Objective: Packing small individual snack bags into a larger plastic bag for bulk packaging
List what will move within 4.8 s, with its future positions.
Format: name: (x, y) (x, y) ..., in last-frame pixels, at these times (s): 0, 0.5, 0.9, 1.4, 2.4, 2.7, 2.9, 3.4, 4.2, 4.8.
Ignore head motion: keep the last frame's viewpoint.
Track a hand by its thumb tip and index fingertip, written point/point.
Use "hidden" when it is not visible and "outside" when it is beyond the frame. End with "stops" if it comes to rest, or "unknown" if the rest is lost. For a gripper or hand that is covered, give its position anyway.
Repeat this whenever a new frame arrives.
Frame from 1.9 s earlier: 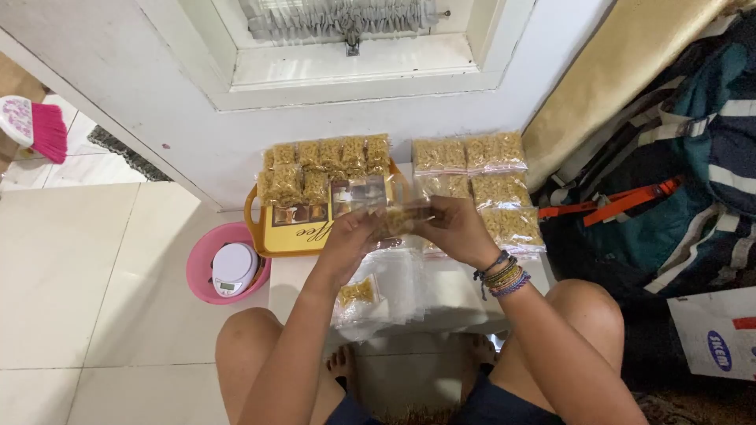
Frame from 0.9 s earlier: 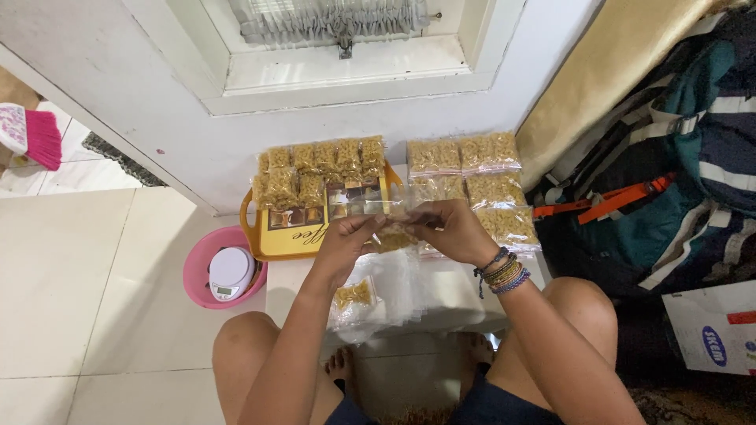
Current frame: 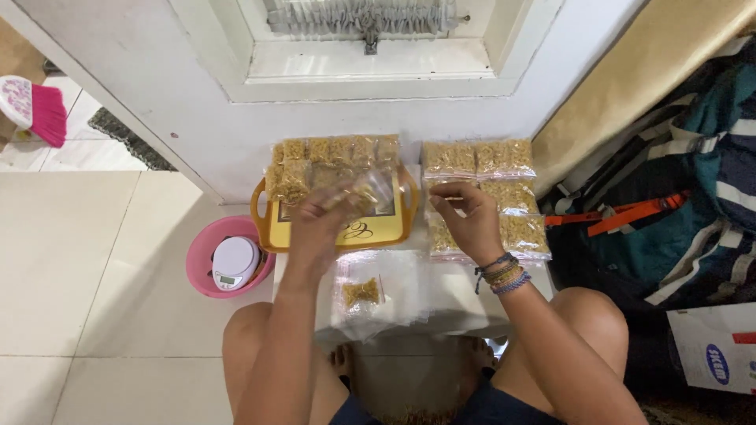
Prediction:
large clear zip bag: (354, 195) (278, 151) (281, 164) (301, 167) (352, 184) (363, 189) (366, 191) (369, 194) (374, 198) (376, 199)
small yellow snack bag: (346, 199) (282, 175) (277, 179) (287, 181) (341, 197) (352, 201) (353, 202) (359, 206) (366, 210) (368, 211)
small yellow snack bag: hidden hidden hidden (363, 187) (445, 192) (459, 191) (463, 191) (462, 194) (458, 195) (465, 190)
left hand: (359, 198)/(351, 178) (285, 179)/(272, 161) (280, 181)/(268, 158) (290, 186)/(282, 165) (361, 198)/(354, 178) (371, 201)/(364, 183) (375, 203)/(367, 184) (377, 208)/(371, 189) (379, 217)/(374, 191) (384, 214)/(378, 193)
right hand: (433, 200)/(433, 189) (345, 196)/(332, 183) (324, 194)/(333, 186) (361, 202)/(370, 187) (447, 188)/(454, 184) (443, 200)/(454, 187) (442, 199)/(449, 178) (458, 189)/(458, 176) (458, 188)/(457, 186) (449, 205)/(458, 186)

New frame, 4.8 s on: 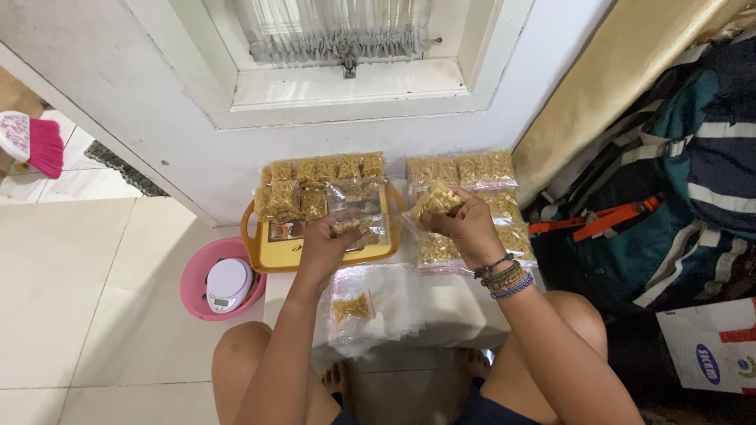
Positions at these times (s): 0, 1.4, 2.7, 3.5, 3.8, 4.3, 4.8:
large clear zip bag: (356, 215) (358, 219) (380, 234) (386, 243) (383, 242) (377, 240) (372, 238)
small yellow snack bag: (348, 227) (357, 237) (377, 249) (383, 259) (384, 261) (381, 255) (378, 255)
small yellow snack bag: (433, 203) (429, 213) (402, 216) (389, 235) (376, 231) (371, 230) (367, 229)
left hand: (363, 229)/(358, 209) (370, 225)/(365, 203) (366, 215)/(376, 225) (372, 213)/(389, 230) (390, 239)/(392, 238) (389, 243)/(389, 230) (387, 238)/(385, 225)
right hand: (426, 217)/(435, 199) (424, 222)/(435, 198) (422, 218)/(416, 205) (421, 208)/(403, 223) (411, 233)/(397, 225) (413, 238)/(401, 221) (403, 243)/(393, 222)

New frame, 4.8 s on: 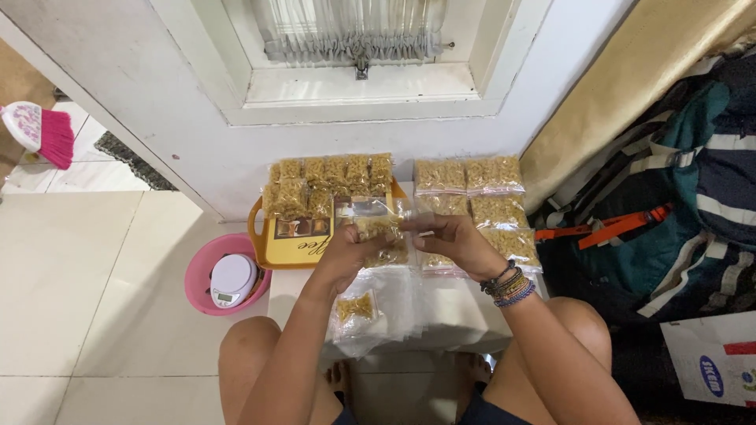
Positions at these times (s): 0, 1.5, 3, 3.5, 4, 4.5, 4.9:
large clear zip bag: (380, 237) (265, 190) (300, 189) (342, 207) (365, 219) (369, 225) (374, 228)
small yellow snack bag: (385, 254) (276, 211) (307, 212) (340, 231) (359, 241) (364, 246) (369, 248)
small yellow snack bag: (376, 228) (260, 186) (293, 185) (335, 203) (358, 214) (365, 221) (370, 223)
small yellow snack bag: (320, 203) hidden (406, 202) (432, 202) (441, 212) stops
left hand: (395, 238)/(393, 224) (248, 193)/(254, 209) (286, 187)/(285, 203) (331, 196)/(316, 220) (353, 204)/(333, 227) (362, 212)/(343, 231) (364, 212)/(344, 232)
right hand: (411, 243)/(402, 222) (333, 219)/(324, 201) (412, 201)/(416, 200) (429, 201)/(431, 197) (441, 189)/(437, 198) (443, 202)/(434, 198) (444, 197)/(445, 201)

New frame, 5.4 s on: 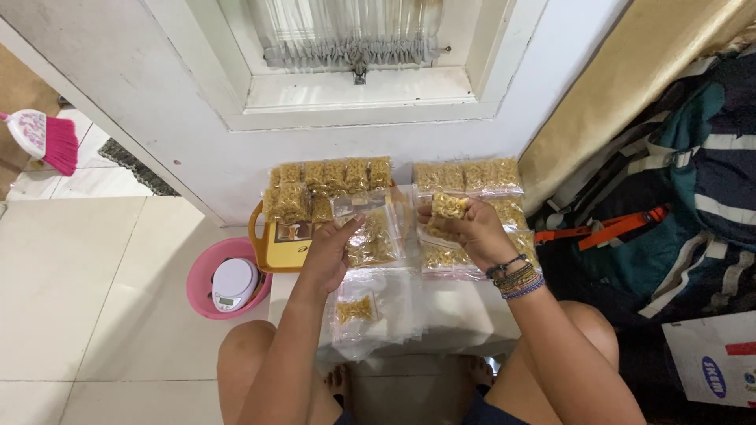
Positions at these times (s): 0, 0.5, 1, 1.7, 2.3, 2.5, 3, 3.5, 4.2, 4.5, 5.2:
large clear zip bag: (374, 231) (376, 234) (381, 239) (392, 243) (401, 246) (406, 247) (407, 249) (405, 247) (399, 244) stops
small yellow snack bag: (371, 251) (373, 253) (377, 257) (387, 261) (396, 263) (400, 266) (404, 270) (404, 268) (397, 265) stops
small yellow snack bag: (371, 227) (373, 228) (378, 233) (386, 239) (395, 244) stops
small yellow snack bag: (445, 214) (443, 223) (429, 223) (409, 221) (408, 230) (412, 228) (401, 228) (397, 229) (384, 225) stops
left hand: (364, 216)/(348, 232) (367, 219)/(360, 223) (371, 224)/(370, 211) (375, 219)/(374, 227) (380, 227)/(387, 230) (388, 229)/(393, 227) (396, 237)/(401, 232) (391, 242)/(393, 234) (394, 233)/(394, 230) (392, 236)/(390, 227) (396, 239)/(391, 229)
right hand: (429, 221)/(430, 203) (440, 226)/(444, 216) (432, 220)/(436, 209) (428, 225)/(421, 206) (438, 221)/(424, 219) (438, 227)/(435, 215) (433, 233)/(425, 229) (428, 234)/(420, 230) (435, 224)/(430, 220) (436, 231)/(430, 227) (418, 238)/(423, 231)

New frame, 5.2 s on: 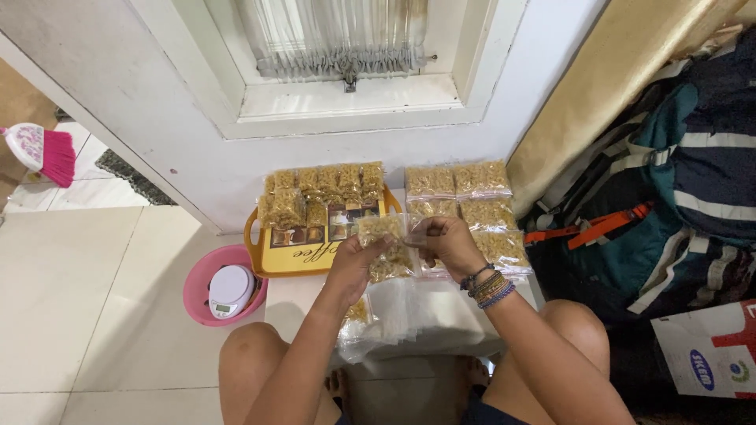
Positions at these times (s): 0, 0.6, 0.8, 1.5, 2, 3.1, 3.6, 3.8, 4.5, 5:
large clear zip bag: (391, 246) (390, 248) (390, 248) (389, 249) (389, 248) (382, 238) (384, 239) (390, 238) (402, 235) (408, 229)
small yellow snack bag: (379, 229) (379, 231) (379, 231) (376, 232) (374, 230) (360, 224) (366, 226) (369, 227) (378, 230) (388, 231)
left hand: (388, 241)/(383, 232) (389, 242)/(386, 233) (393, 245)/(386, 231) (389, 244)/(382, 234) (391, 232)/(379, 240) (375, 228)/(370, 230) (389, 229)/(379, 226) (390, 229)/(384, 226) (379, 222)/(387, 220) (370, 225)/(387, 223)
right hand: (409, 240)/(413, 233) (404, 247)/(408, 231) (406, 243)/(410, 230) (403, 248)/(407, 233) (405, 242)/(407, 229) (421, 215)/(426, 204) (393, 235)/(394, 222) (400, 228)/(402, 221) (407, 219)/(410, 214) (409, 216)/(413, 211)

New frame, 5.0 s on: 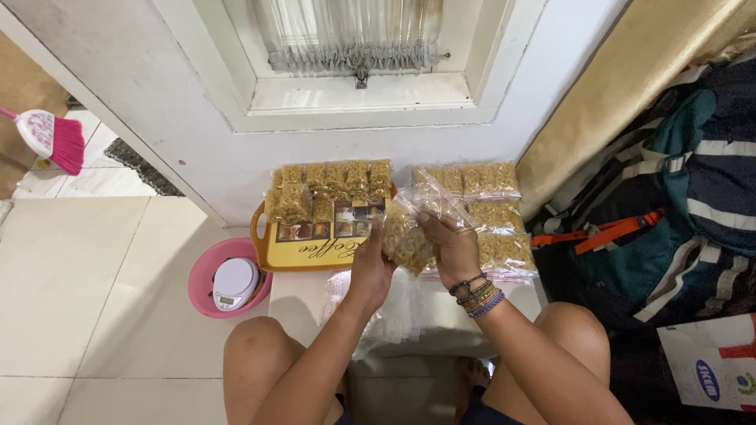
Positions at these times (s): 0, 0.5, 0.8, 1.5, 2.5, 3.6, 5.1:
large clear zip bag: (416, 228) (418, 226) (417, 228) (415, 253) (411, 252) (402, 248) (418, 245)
small yellow snack bag: (396, 229) (393, 224) (391, 230) (393, 267) (386, 267) (378, 263) hidden
left hand: (377, 223)/(395, 221) (407, 240)/(403, 229) (418, 247)/(407, 235) (408, 245)/(402, 238) (382, 238)/(381, 225) (366, 225)/(370, 219) (397, 260)/(419, 253)
right hand: (417, 215)/(422, 210) (421, 216)/(423, 209) (427, 224)/(430, 213) (421, 241)/(421, 223) (442, 230)/(439, 221) (440, 225)/(431, 219) (433, 227)/(430, 236)

